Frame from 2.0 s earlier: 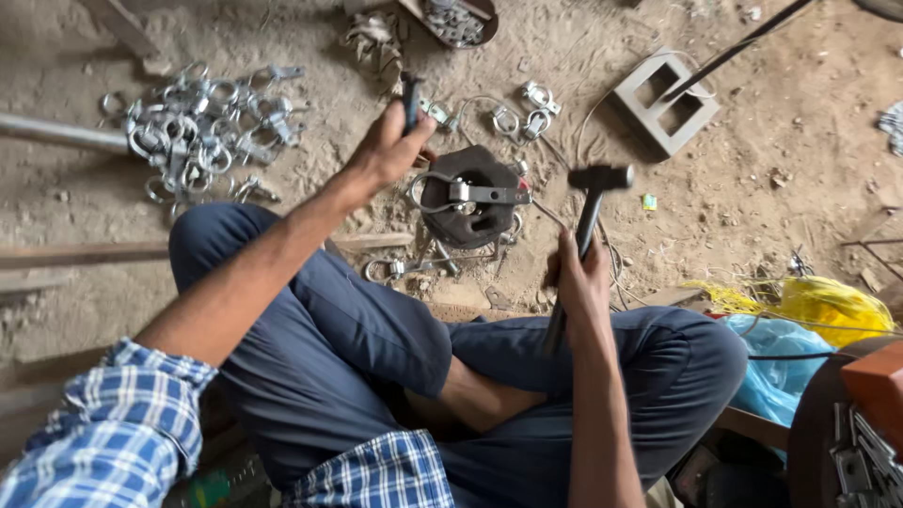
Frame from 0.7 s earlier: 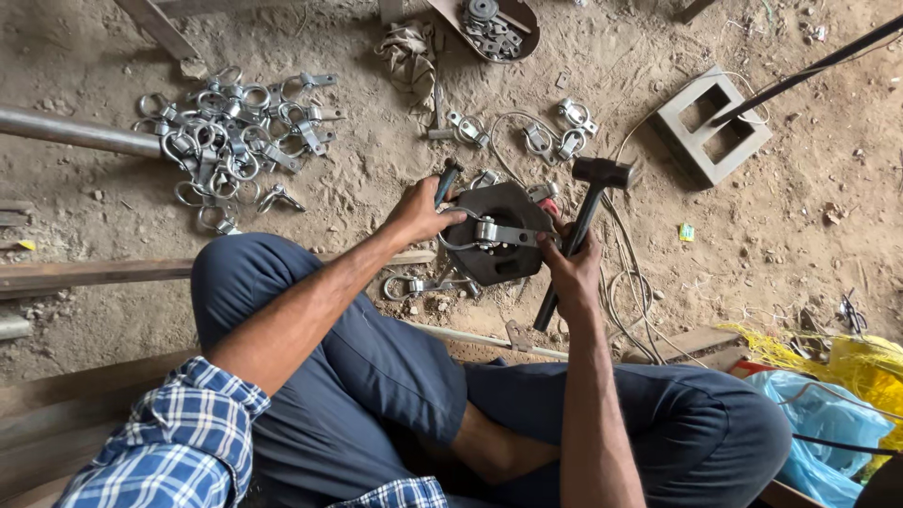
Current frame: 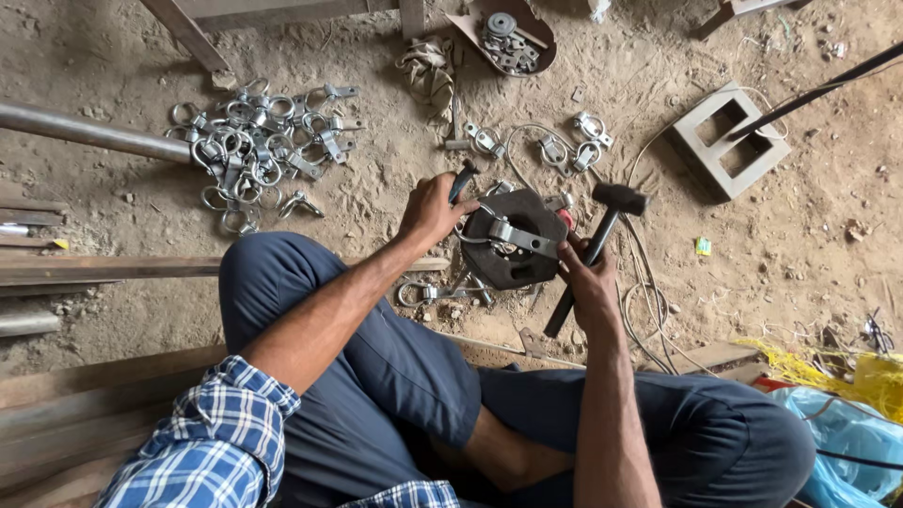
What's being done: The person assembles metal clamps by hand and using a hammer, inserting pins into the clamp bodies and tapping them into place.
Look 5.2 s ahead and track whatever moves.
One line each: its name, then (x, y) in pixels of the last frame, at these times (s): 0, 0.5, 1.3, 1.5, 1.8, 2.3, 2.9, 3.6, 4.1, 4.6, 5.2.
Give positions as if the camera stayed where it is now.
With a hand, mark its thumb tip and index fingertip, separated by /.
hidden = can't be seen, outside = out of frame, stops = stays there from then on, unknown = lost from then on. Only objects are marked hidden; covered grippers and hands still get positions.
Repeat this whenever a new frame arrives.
black-handled hammer: (597, 243) (593, 246) (590, 251) (587, 251) (587, 251) (588, 249) (586, 250) (585, 244) (584, 244) (584, 243) (612, 258)
blue steel chisel: (459, 185) (456, 186) (455, 181) (454, 181) (454, 181) (455, 181) (447, 167) (528, 226) (529, 221) (550, 236) (550, 236)
left hand: (479, 202)/(456, 194) (476, 207)/(452, 199) (469, 202)/(451, 196) (469, 202)/(452, 196) (470, 201)/(451, 195) (468, 202)/(448, 195) (459, 178)/(446, 172) (544, 236)/(545, 229) (540, 233)/(539, 230) (559, 246)/(554, 237) (559, 250)/(558, 233)
right hand: (560, 248)/(577, 243) (557, 251)/(570, 250) (558, 251)/(570, 250) (556, 252)/(566, 250) (557, 251)/(568, 250) (558, 249)/(574, 249) (556, 249)/(563, 255) (562, 237)/(563, 250) (561, 238)/(569, 242) (565, 239)/(561, 246) (605, 252)/(595, 259)

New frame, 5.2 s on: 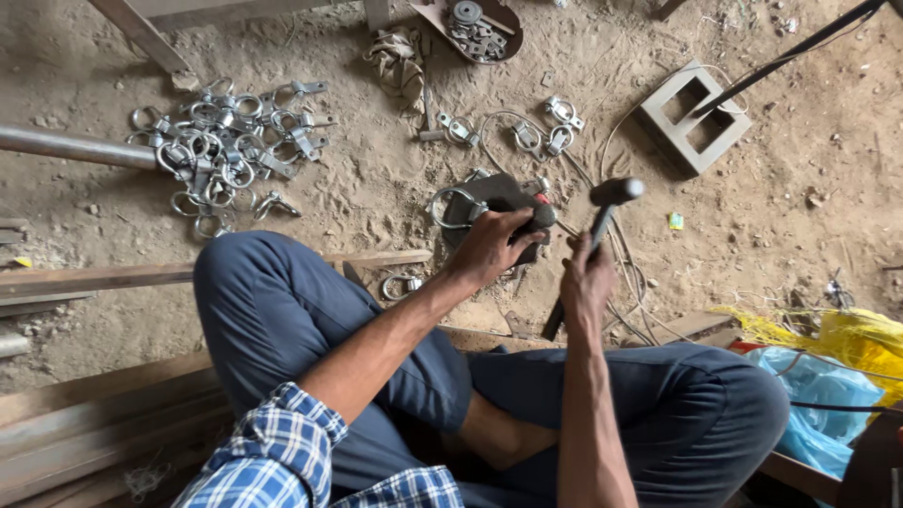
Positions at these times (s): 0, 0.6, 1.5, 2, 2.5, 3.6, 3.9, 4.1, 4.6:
black-handled hammer: (593, 240) (605, 285) (602, 348) (600, 347) (592, 344) (581, 340) stops
blue steel chisel: (532, 222) (538, 226) (528, 206) (523, 210) (533, 218) (546, 228) (548, 231) (551, 235) (542, 224)
left hand: (542, 235)/(539, 218) (545, 238)/(541, 225) (539, 214)/(543, 213) (535, 221)/(538, 214) (543, 231)/(543, 217) (552, 241)/(548, 223) (550, 244)/(550, 223) (552, 246)/(554, 226) (553, 239)/(548, 224)
right hand: (585, 234)/(576, 242) (592, 304)/(577, 310) (602, 351)/(578, 364) (605, 354)/(575, 362) (595, 351)/(567, 359) (580, 345)/(557, 361) stops

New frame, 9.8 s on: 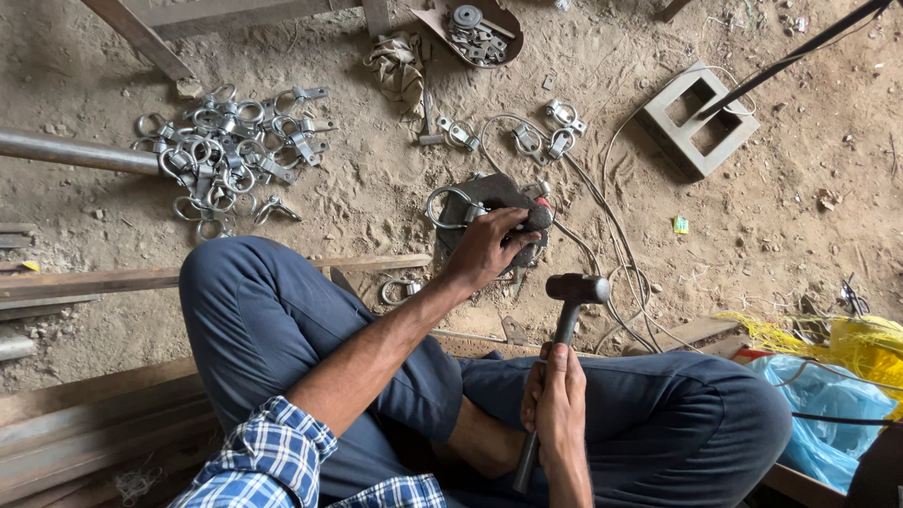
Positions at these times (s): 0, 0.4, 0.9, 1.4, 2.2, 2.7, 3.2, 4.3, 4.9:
blue steel chisel: (529, 223) (530, 224) (535, 226) (544, 231) stops

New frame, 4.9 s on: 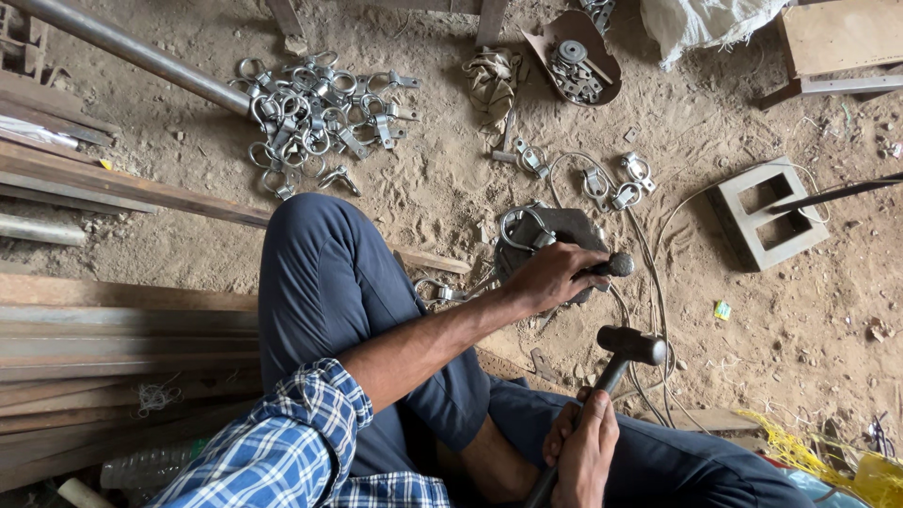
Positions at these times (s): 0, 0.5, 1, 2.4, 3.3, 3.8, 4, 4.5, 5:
black-handled hammer: (602, 391) (600, 380) (771, 425) (616, 386) stops
blue steel chisel: (602, 268) (595, 258) (589, 269) (581, 253) (585, 247) (583, 248) (582, 249) (583, 248) (583, 261)
left hand: (605, 282)/(607, 260) (599, 273)/(600, 253) (596, 280)/(596, 267) (592, 268)/(595, 259) stops
right hand: (604, 393)/(576, 395) (599, 384)/(574, 395) (633, 368)/(625, 386) (618, 388)/(586, 386) stops

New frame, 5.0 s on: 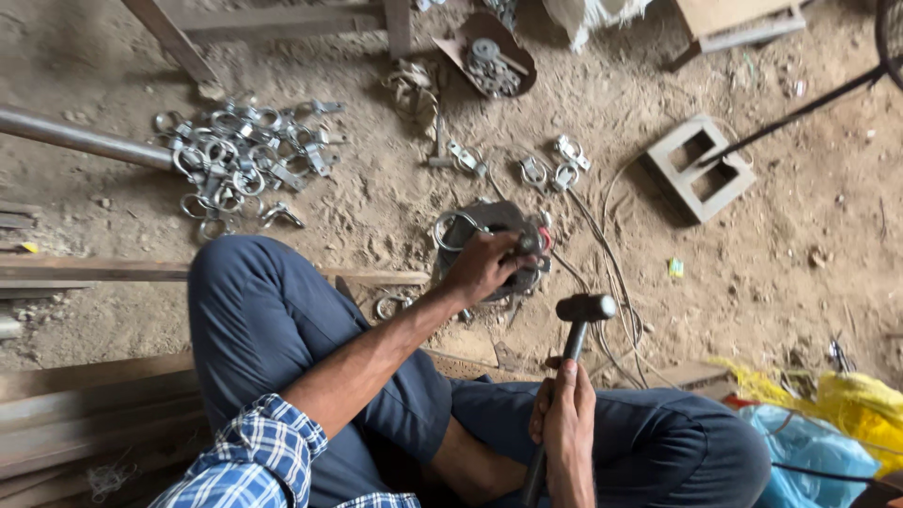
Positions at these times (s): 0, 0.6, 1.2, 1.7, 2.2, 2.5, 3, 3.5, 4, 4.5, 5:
black-handled hammer: (571, 356) (564, 382) (508, 437) (558, 491) (565, 480) outside (604, 480) (589, 398) (555, 269) (549, 267) (532, 261)
blue steel chisel: (523, 246) (446, 304) (456, 435) (435, 407) (416, 388) outside outside (391, 264) (434, 189) (451, 189) (463, 203)
left hand: (531, 255)/(534, 249) (459, 315)/(459, 299) (485, 446)/(484, 426) (459, 424)/(468, 407) (431, 402)/(439, 381) outside outside (408, 301)/(420, 269) (440, 205)/(436, 210) (465, 201)/(450, 208) (453, 230)/(448, 197)
right hand: (573, 362)/(547, 365) (548, 387)/(534, 398) (490, 444)/(483, 435) outside/(511, 498) (531, 506)/(527, 481) outside/(549, 505) outside/(554, 469) (552, 439)/(544, 416) (527, 275)/(530, 286) (531, 268)/(527, 278) (519, 277)/(530, 277)

